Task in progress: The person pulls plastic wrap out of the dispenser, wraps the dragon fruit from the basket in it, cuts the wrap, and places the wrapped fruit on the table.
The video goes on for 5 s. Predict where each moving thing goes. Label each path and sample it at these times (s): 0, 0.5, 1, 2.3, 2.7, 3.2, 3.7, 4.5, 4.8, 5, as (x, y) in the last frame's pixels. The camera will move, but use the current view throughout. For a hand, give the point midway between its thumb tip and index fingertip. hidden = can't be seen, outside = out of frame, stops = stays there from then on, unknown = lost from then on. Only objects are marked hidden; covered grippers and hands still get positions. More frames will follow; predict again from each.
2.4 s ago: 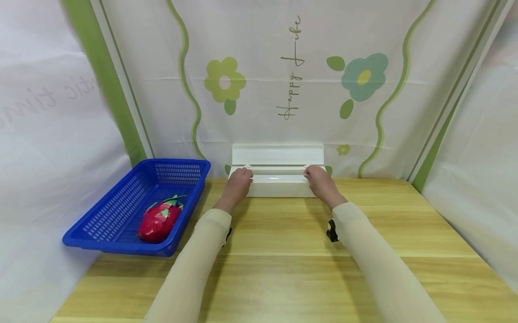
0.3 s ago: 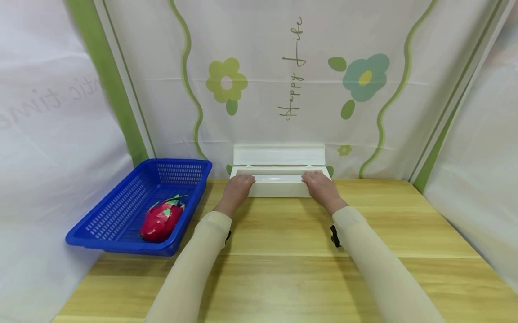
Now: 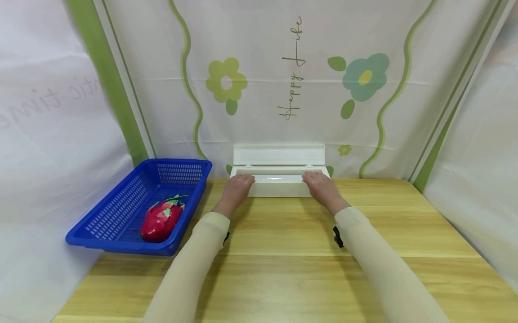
clear plastic wrap sheet: (278, 179) (279, 179) (279, 179) (280, 179) (280, 182) (280, 184) (281, 186) (281, 191) (281, 193) (281, 196)
left hand: (252, 180) (251, 180) (251, 180) (250, 185) (250, 188) (248, 191) (247, 195) (244, 204) (242, 206) (243, 209)
right hand: (305, 180) (306, 180) (307, 181) (312, 187) (314, 190) (317, 193) (320, 198) (327, 204) (329, 207) (330, 210)

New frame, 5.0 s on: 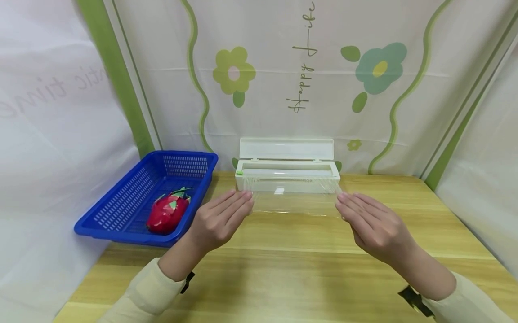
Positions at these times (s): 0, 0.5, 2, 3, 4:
clear plastic wrap sheet: (291, 193) (291, 199) (290, 213) (289, 222) (289, 225)
left hand: (251, 205) (250, 217) (253, 246) (253, 262) (258, 284)
right hand: (343, 208) (345, 218) (339, 251) (329, 271) (322, 281)

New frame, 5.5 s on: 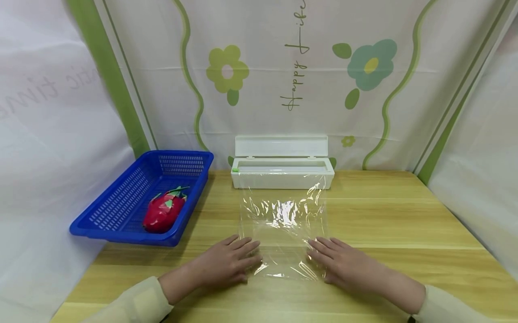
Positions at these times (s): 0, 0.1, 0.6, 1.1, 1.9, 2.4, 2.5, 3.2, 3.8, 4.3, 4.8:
left hand: (255, 272) (255, 272) (254, 269) (247, 258) (232, 231) (211, 210) (205, 208) (172, 190) (167, 192) (168, 200) (168, 204)
right hand: (316, 267) (316, 265) (321, 239) (322, 229) unknown

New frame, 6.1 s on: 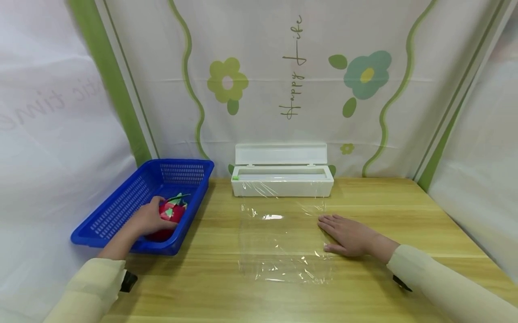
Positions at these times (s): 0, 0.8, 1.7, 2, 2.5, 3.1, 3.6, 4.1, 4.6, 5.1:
red dragon fruit with green leaves: (165, 218) (161, 206) (154, 193) (155, 189) (163, 181) (180, 179) (202, 182) (232, 189) (262, 199) (278, 206)
left hand: (168, 214) (165, 207) (159, 200) (161, 196) (170, 187) (188, 186) (211, 189) (239, 201) (266, 211) (280, 216)

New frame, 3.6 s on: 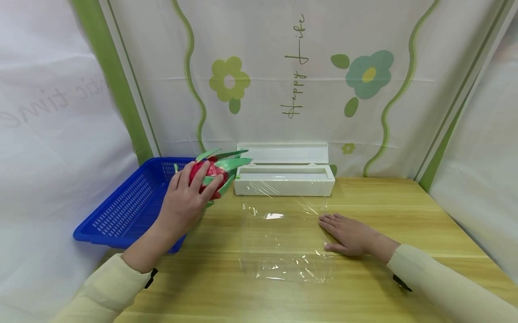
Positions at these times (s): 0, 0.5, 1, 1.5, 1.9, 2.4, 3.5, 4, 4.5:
red dragon fruit with green leaves: (206, 180) (235, 187) (264, 197) (280, 204) (283, 206) (285, 208) (288, 209) stops
left hand: (213, 188) (242, 199) (268, 210) (282, 215) (286, 217) (287, 218) (287, 218) stops

